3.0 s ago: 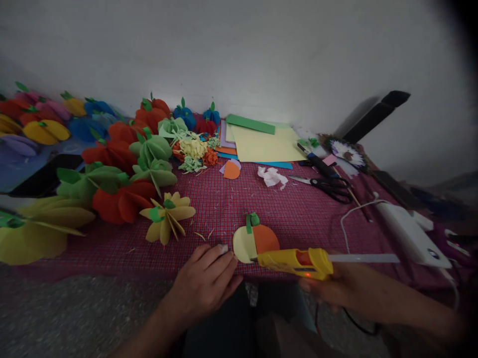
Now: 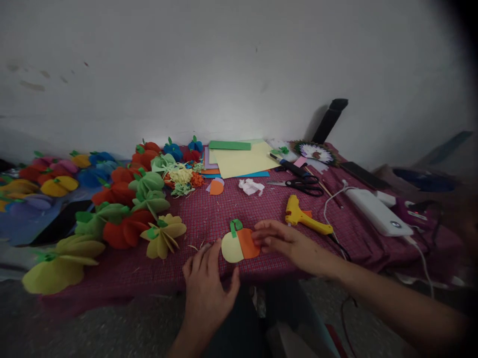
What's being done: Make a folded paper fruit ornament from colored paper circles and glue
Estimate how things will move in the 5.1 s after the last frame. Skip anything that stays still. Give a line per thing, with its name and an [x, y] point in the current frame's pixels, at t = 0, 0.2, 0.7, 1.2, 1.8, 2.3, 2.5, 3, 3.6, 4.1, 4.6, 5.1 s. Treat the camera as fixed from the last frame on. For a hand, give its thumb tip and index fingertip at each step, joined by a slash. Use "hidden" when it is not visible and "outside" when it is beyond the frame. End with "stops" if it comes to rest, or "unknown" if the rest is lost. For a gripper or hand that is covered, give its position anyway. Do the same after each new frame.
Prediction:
orange and yellow paper fruit ornament: [240, 245] [240, 244] [239, 244] [238, 245] [236, 246] [236, 246] [235, 246] [238, 245] [238, 245] [232, 242] [230, 244] [239, 243]
left hand: [230, 267]/[222, 243] [230, 268]/[222, 244] [228, 271]/[221, 245] [225, 263]/[228, 250] [225, 249]/[230, 246] [219, 252]/[226, 248] [217, 253]/[226, 248] [229, 253]/[234, 248] [229, 255]/[237, 245] [224, 266]/[234, 255] [219, 266]/[235, 255] [206, 257]/[221, 241]
right hand: [264, 240]/[257, 231] [257, 235]/[255, 226] [246, 237]/[246, 223] [250, 246]/[239, 249] [248, 246]/[235, 245] [249, 250]/[233, 253] [247, 255]/[233, 257] [259, 264]/[231, 257] [253, 266]/[235, 262] [242, 246]/[235, 250] [234, 249]/[225, 248] [259, 231]/[254, 234]

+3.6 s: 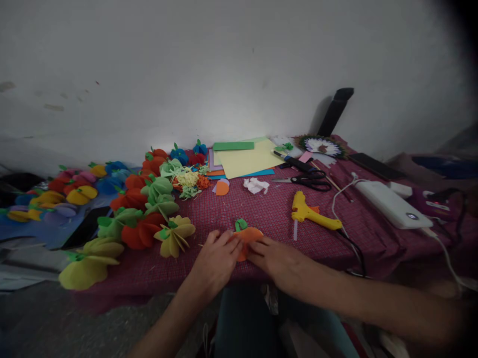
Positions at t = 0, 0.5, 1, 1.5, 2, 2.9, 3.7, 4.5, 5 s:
crumpled white tissue: [255, 186] [255, 186] [255, 186] [255, 186] [251, 184] [258, 196] [250, 228] [248, 253] [240, 234]
left hand: [237, 253]/[244, 243] [232, 263]/[241, 253] [228, 264]/[243, 252] [214, 255]/[228, 240] [237, 268]/[243, 252] [254, 216]/[252, 203] [223, 263]/[241, 245] [223, 269]/[243, 254] [226, 270]/[243, 256]
right hand: [261, 262]/[243, 260] [248, 243]/[242, 248] [241, 247]/[233, 246] [264, 229]/[260, 231] [259, 191]/[257, 189] [260, 188]/[257, 186] [247, 229]/[244, 226] [243, 252]/[237, 257] [233, 237]/[233, 239]

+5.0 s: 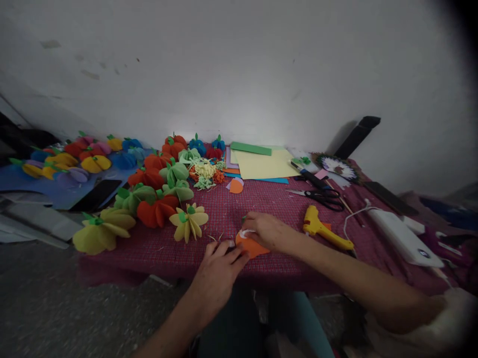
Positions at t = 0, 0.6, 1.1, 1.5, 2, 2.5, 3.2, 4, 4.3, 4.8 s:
crumpled white tissue: [247, 234] [276, 204] [272, 214] [272, 210] [269, 213] [268, 215] [264, 223] [257, 223] stops
left hand: [234, 265]/[252, 255] [237, 266]/[252, 255] [240, 243]/[249, 234] [237, 242]/[249, 233] [239, 240]/[249, 227] [240, 243]/[252, 230] [221, 231]/[236, 219] [242, 239]/[246, 235] [238, 239]/[241, 236] [238, 246]/[246, 242]
right hand: [244, 235]/[243, 236] [276, 198]/[277, 199] [276, 216]/[269, 210] [275, 212]/[269, 207] [272, 213]/[268, 212] [269, 220]/[266, 214] [264, 233]/[254, 229] [258, 235]/[250, 231] [257, 236]/[249, 231] [254, 238]/[244, 234]

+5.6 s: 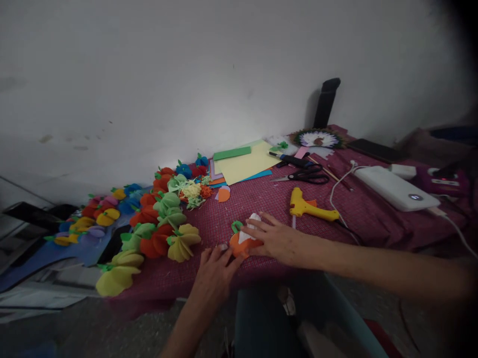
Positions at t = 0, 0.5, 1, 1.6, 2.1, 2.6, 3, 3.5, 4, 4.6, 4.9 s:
orange and yellow paper fruit ornament: [244, 243] [246, 242] [247, 242] [246, 242] [247, 240] [246, 241] [240, 240] [241, 232] [239, 235] [243, 238] [248, 241]
crumpled white tissue: [249, 230] [251, 218] [259, 192] stops
left hand: [229, 270]/[246, 255] [219, 267]/[234, 250] [235, 260]/[246, 240] [239, 262]/[246, 246] [232, 252]/[229, 240] [233, 252]/[222, 235] [235, 249]/[232, 241] [234, 248]/[236, 246] [232, 241]/[230, 242] [234, 230]/[235, 234] [240, 234]/[240, 240]
right hand: [264, 253]/[252, 254] [262, 221]/[255, 223] [259, 228]/[249, 228] [261, 239]/[251, 237] [260, 225]/[252, 217] [254, 233]/[248, 223] [254, 233]/[250, 232] [258, 224]/[255, 227] [252, 225]/[251, 223] [250, 222]/[249, 218] [250, 218]/[249, 220]

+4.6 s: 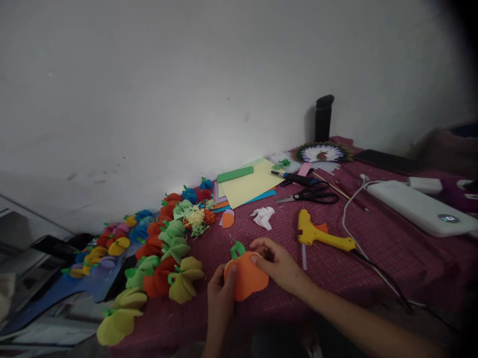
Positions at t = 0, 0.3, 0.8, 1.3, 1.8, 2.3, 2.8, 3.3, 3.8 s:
orange and yellow paper fruit ornament: [246, 275] [252, 279] [251, 283] [254, 283] [252, 276] [253, 280] [242, 268] [249, 259] [274, 291]
left hand: [236, 266]/[238, 269] [242, 270]/[243, 276] [241, 275]/[243, 281] [270, 314]/[258, 292] [261, 311]/[236, 268] [268, 318]/[240, 250] [243, 271]/[233, 244] [247, 244]/[246, 245] [275, 290]/[269, 276]
right hand: [252, 257]/[252, 250] [252, 252]/[252, 254] [248, 253]/[248, 253] [254, 267]/[255, 261] [252, 254]/[256, 253] [255, 255]/[253, 254] [249, 249]/[246, 245] [252, 241]/[254, 246] [285, 275]/[295, 290]

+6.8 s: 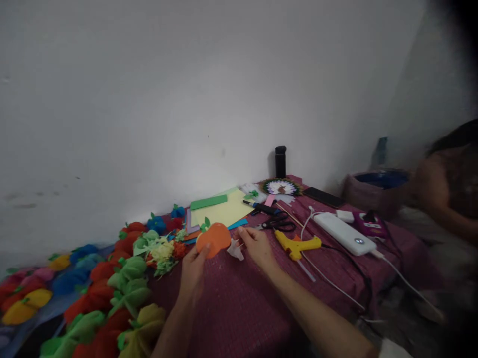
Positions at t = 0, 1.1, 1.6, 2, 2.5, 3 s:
orange and yellow paper fruit ornament: [214, 240] [225, 261] [228, 264] stops
left hand: [211, 241]/[212, 239] [224, 257]/[223, 263] [225, 257]/[225, 266] [223, 256]/[229, 261] [223, 256]/[224, 262] [222, 256]/[224, 255]
right hand: [235, 228]/[231, 239] [227, 250]/[228, 253] stops

